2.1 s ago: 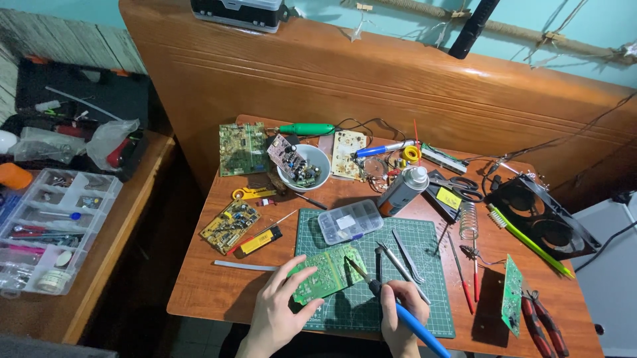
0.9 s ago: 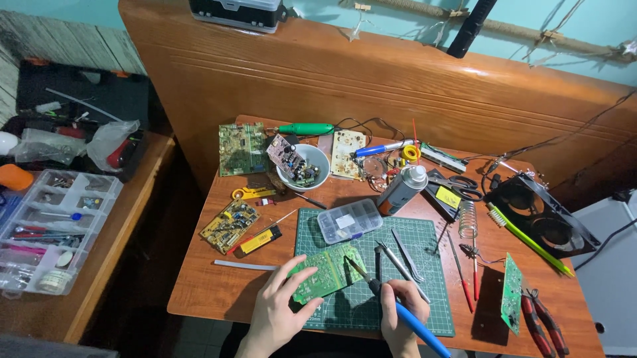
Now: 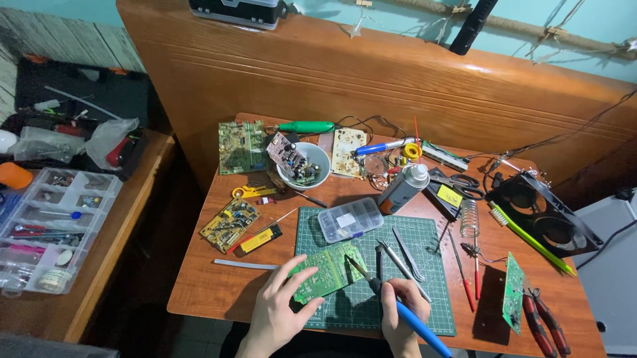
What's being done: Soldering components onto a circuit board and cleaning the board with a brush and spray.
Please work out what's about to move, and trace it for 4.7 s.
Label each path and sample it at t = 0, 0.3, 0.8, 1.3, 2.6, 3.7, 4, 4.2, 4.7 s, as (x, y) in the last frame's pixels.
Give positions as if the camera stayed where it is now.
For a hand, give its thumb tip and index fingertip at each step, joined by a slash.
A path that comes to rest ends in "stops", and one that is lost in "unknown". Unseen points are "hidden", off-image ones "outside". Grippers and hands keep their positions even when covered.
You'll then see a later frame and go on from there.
blue-handled soldering iron: (398, 307) (397, 306) (396, 305) (396, 305) (397, 305) (407, 315) stops
right hand: (387, 283)/(384, 288) (386, 282)/(383, 287) (385, 282)/(382, 286) (385, 282)/(382, 287) (385, 282)/(382, 286) (410, 298)/(399, 298) stops

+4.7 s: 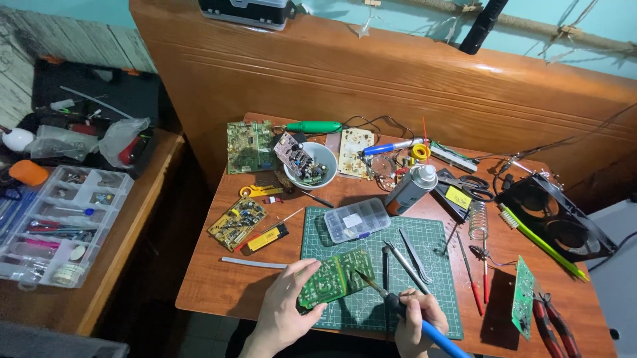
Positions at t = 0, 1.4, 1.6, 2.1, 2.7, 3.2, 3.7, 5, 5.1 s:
blue-handled soldering iron: (412, 318) (386, 315) (388, 317) stops
left hand: (325, 304)/(318, 260) (321, 304)/(319, 264) (322, 305)/(320, 263) (321, 304)/(323, 267) (322, 303)/(316, 261) (321, 303)/(322, 263) (322, 303)/(323, 266) (327, 304)/(326, 270) (327, 304)/(326, 270)
right hand: (415, 300)/(403, 304) (384, 301)/(379, 302) (388, 305)/(382, 304) stops

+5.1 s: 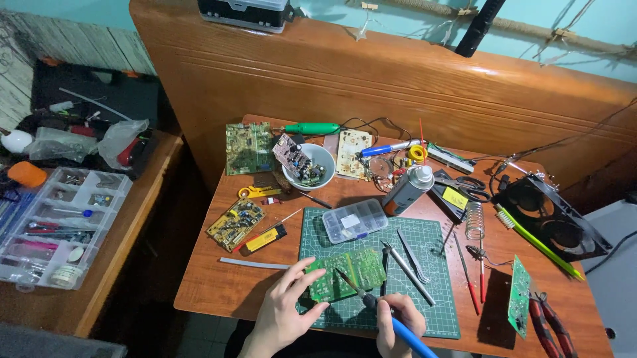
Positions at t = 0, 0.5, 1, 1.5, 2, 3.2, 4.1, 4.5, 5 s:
right hand: (384, 301)/(379, 307) (382, 300)/(378, 304) (382, 300)/(379, 306) (380, 298)/(377, 303) (377, 296)/(375, 300) (377, 296)/(375, 302) (369, 294)/(369, 297) stops

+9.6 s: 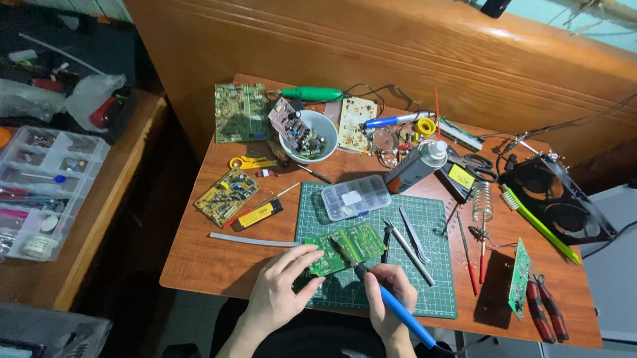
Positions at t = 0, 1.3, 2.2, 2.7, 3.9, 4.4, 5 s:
blue-handled soldering iron: (384, 295) (395, 301) (395, 308) stops
right hand: (369, 273)/(369, 275) (396, 285)/(391, 284) (391, 290)/(388, 302) (386, 290)/(386, 303) (390, 289)/(382, 299) (390, 290)/(383, 302) (390, 290)/(380, 297)

